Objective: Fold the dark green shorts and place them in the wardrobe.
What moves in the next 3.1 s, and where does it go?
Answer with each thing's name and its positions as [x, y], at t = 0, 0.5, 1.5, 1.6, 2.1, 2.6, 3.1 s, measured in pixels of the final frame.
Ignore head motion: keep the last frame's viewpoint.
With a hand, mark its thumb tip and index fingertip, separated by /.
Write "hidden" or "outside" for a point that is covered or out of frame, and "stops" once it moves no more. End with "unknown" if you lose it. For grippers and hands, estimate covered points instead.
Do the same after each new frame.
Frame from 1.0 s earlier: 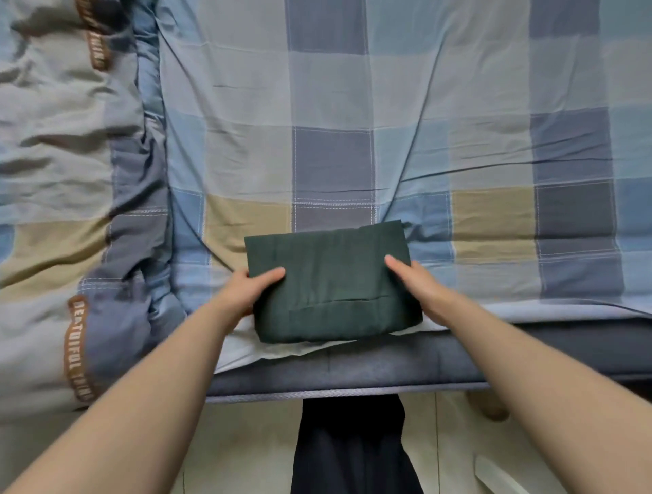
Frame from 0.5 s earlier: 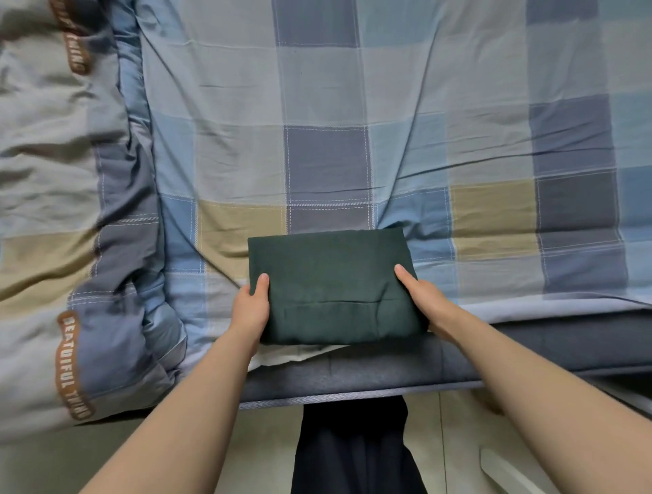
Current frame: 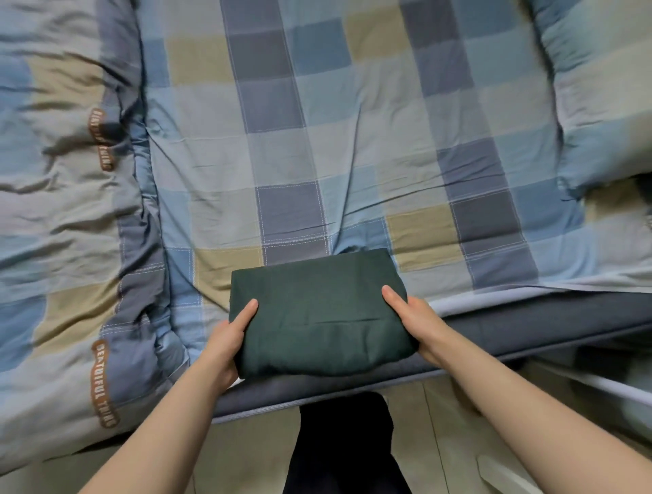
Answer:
folded dark green shorts: [320, 314] [624, 425] hidden hidden hidden hidden hidden
left hand: [259, 303]/[265, 311] [429, 329]/[417, 341] unknown
right hand: [380, 288]/[372, 299] outside unknown

